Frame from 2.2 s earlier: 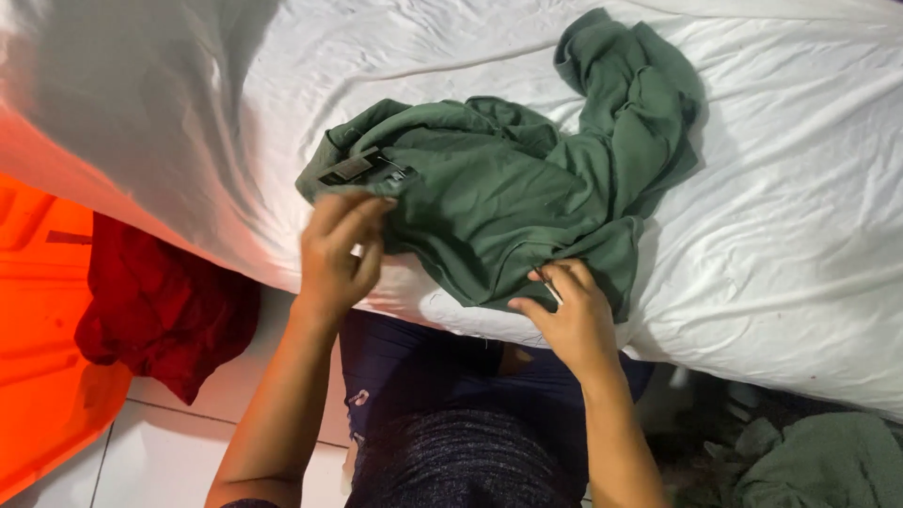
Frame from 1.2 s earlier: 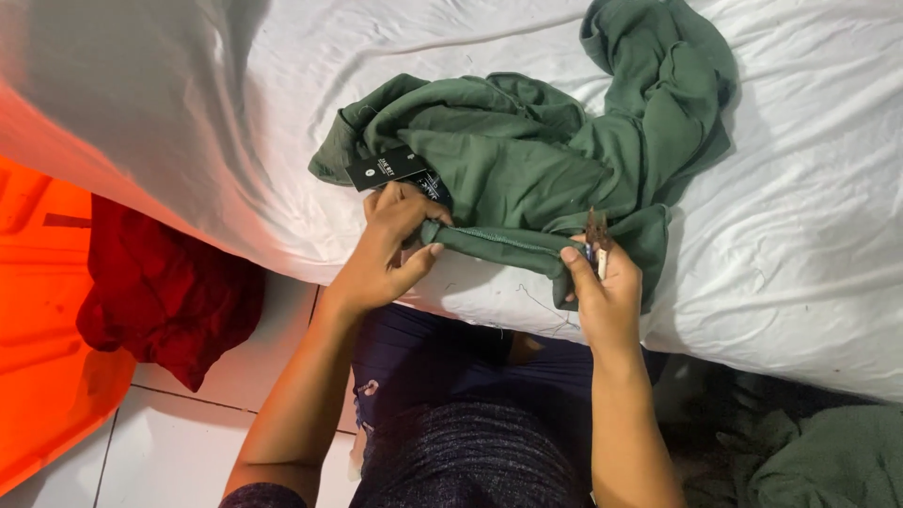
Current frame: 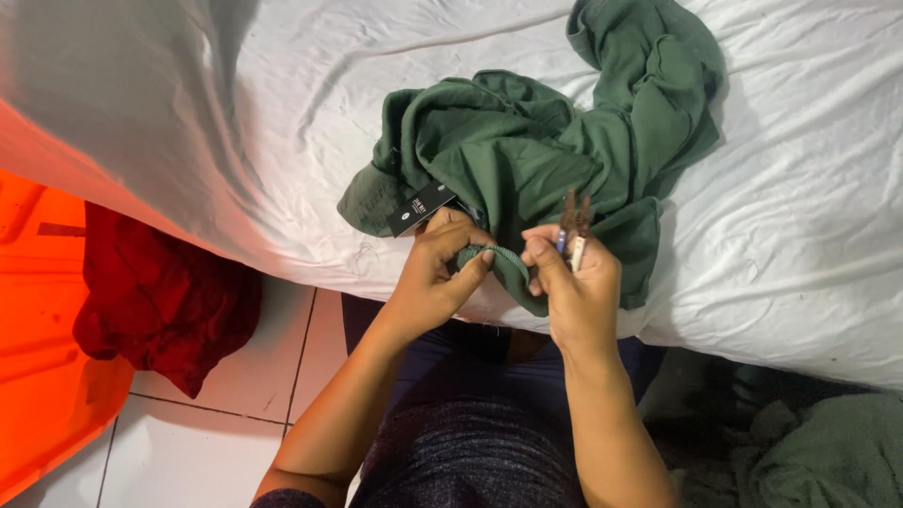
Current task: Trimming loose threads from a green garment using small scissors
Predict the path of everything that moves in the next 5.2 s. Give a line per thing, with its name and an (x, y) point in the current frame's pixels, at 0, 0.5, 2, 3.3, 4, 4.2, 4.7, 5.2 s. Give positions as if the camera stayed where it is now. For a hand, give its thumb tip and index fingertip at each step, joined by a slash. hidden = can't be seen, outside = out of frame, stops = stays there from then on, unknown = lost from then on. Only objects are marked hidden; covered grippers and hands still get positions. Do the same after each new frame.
small thread scissors: (573, 230) (590, 243) (515, 262) (526, 262) (507, 284) (497, 290) stops
left hand: (490, 254)/(498, 255) (492, 259)/(495, 252) (494, 272)/(482, 264) (478, 264)/(471, 237) (475, 255)/(471, 238) (470, 248)/(470, 230) (465, 243)/(468, 237) (465, 242)/(470, 232)
right hand: (532, 237)/(529, 234) (553, 244)/(556, 248) (496, 256)/(493, 262) (494, 264)/(493, 254) (523, 282)/(480, 294) (507, 286)/(475, 293) stops

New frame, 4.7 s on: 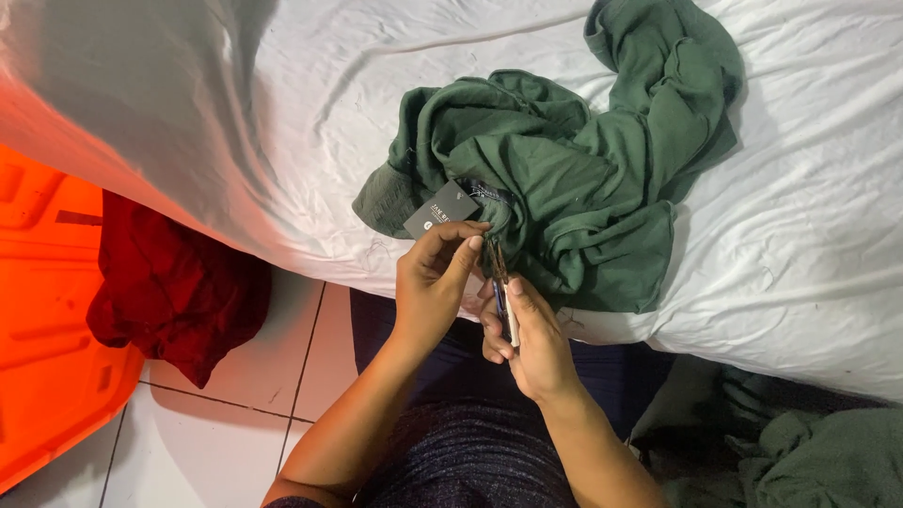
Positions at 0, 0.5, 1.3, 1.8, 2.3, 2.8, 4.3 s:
small thread scissors: (504, 289) (505, 292) (522, 289) (518, 288) (495, 303) (491, 304) (495, 292)
left hand: (478, 240)/(481, 234) (478, 239)/(483, 229) (501, 261)/(496, 240) (484, 246)/(485, 254) (473, 249)/(478, 258) (471, 252)/(475, 263) (464, 256)/(474, 275)
right hand: (515, 281)/(483, 292) (514, 282)/(486, 295) (534, 280)/(499, 295) (532, 283)/(494, 292) (508, 301)/(476, 314) (498, 288)/(469, 305) (504, 284)/(482, 301)

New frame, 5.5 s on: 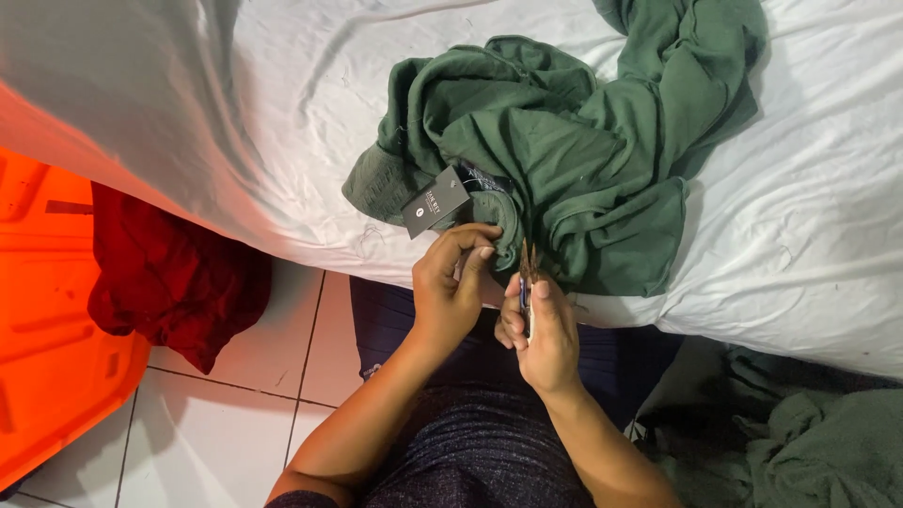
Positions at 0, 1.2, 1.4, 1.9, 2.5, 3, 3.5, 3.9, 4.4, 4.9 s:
small thread scissors: (528, 285) (485, 274) (489, 276) (519, 283) (551, 252) (560, 237) (552, 240) (507, 263) (502, 266) (489, 295)
left hand: (485, 242)/(491, 247) (467, 246)/(478, 264) (468, 246)/(477, 264) (459, 245)/(472, 259) (516, 261)/(497, 225) (501, 253)/(498, 225) (482, 246)/(482, 230) (488, 249)/(480, 228) (475, 237)/(477, 233) (462, 236)/(466, 241)
right hand: (544, 280)/(507, 290) (493, 273)/(478, 295) (499, 272)/(479, 292) (524, 291)/(497, 297) (531, 252)/(530, 248) (544, 240)/(533, 251) (528, 242)/(514, 263) (514, 259)/(483, 273) (508, 259)/(482, 273) (499, 282)/(469, 304)

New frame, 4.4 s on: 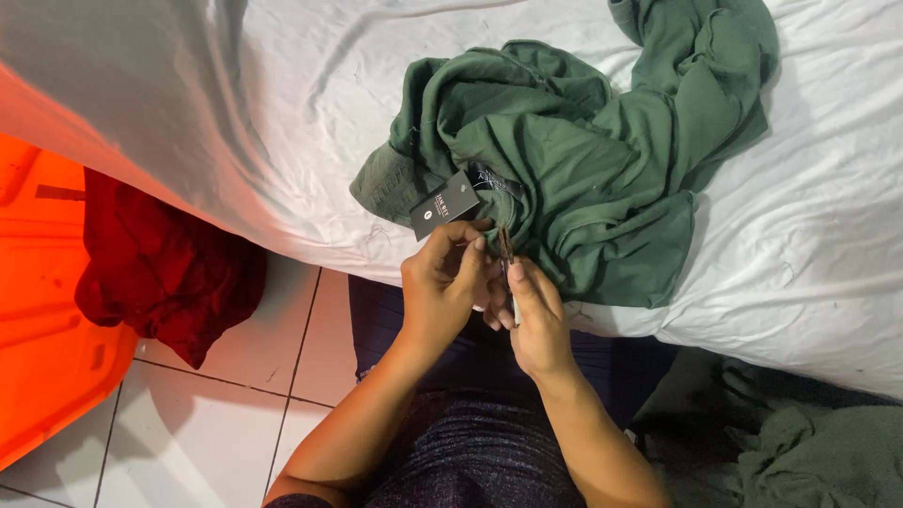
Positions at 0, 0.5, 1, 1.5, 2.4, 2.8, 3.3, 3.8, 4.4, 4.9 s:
small thread scissors: (509, 272) (495, 300) (491, 295) (493, 279) (539, 268) (561, 268) (554, 266) (550, 270) (561, 264) (549, 272)
left hand: (486, 243)/(488, 239) (472, 241)/(476, 246) (467, 244)/(476, 248) (474, 244)/(482, 248) (523, 258)/(505, 215) (515, 245)/(524, 220) (539, 251)/(541, 223) (532, 248)/(535, 236) stops
right hand: (516, 266)/(489, 278) (505, 288)/(474, 309) (498, 286)/(481, 309) (499, 267)/(476, 293) (549, 281)/(521, 283) (557, 280)/(551, 272) (551, 276)/(550, 273) (542, 278)/(550, 270) (561, 277)/(554, 281) (538, 282)/(547, 279)

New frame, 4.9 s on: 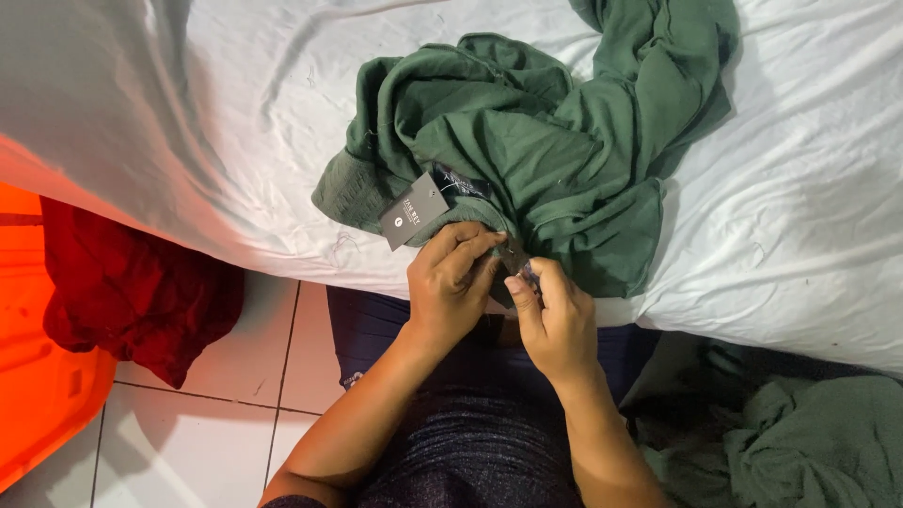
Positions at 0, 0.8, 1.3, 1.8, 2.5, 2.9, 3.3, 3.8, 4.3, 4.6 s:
small thread scissors: (522, 268) (522, 269) (517, 271) (518, 272) (501, 265) (499, 275) (490, 306) (558, 284) (519, 267) (521, 305)
left hand: (497, 249)/(501, 234) (497, 250)/(499, 233) (493, 252)/(493, 235) (493, 254)/(493, 237) (483, 254)/(479, 237) (464, 251)/(463, 250) (462, 252)/(464, 256) (502, 259)/(508, 243) (475, 259)/(478, 257) (477, 263)/(479, 261)
right hand: (512, 279)/(521, 275) (518, 277)/(524, 274) (507, 277)/(519, 271) (507, 279)/(521, 274) (500, 267)/(485, 289) (499, 281)/(479, 281) (492, 306)/(470, 313) (521, 292)/(526, 280) (494, 267)/(496, 263) (529, 312)/(495, 306)

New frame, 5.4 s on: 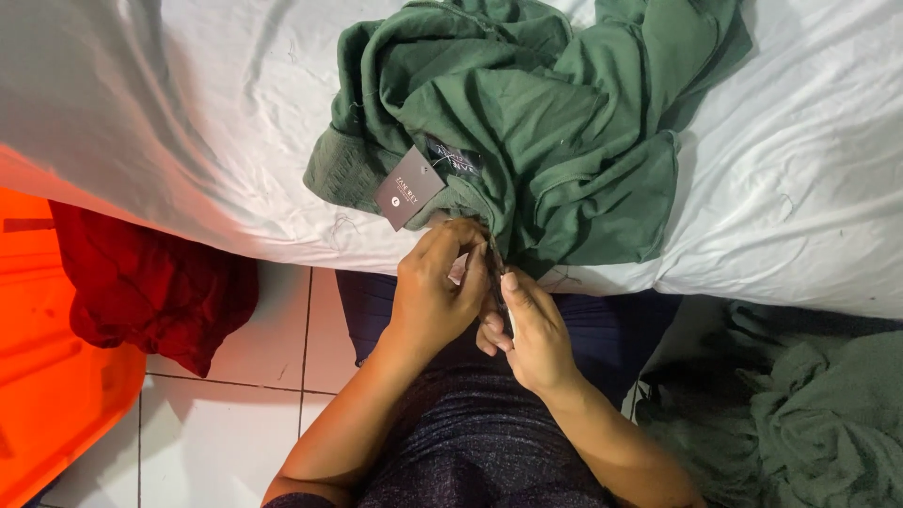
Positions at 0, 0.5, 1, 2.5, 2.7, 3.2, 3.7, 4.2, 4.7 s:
small thread scissors: (502, 286) (494, 260) (494, 255) (493, 253) (504, 278) (503, 277) (502, 268) (514, 280) (528, 239)
left hand: (480, 245)/(483, 243) (479, 246)/(482, 242) (481, 250)/(484, 238) (475, 255)/(481, 252) (470, 256)/(479, 255) (474, 253)/(486, 258) (479, 264)/(486, 267) (468, 248)/(475, 255) (461, 260)/(471, 268)
right hand: (508, 275)/(484, 298) (498, 264)/(479, 288) (499, 259)/(478, 283) (501, 254)/(491, 282) (510, 257)/(500, 293) (508, 261)/(505, 291) (514, 246)/(497, 285) (528, 272)/(500, 298) (507, 235)/(517, 229)

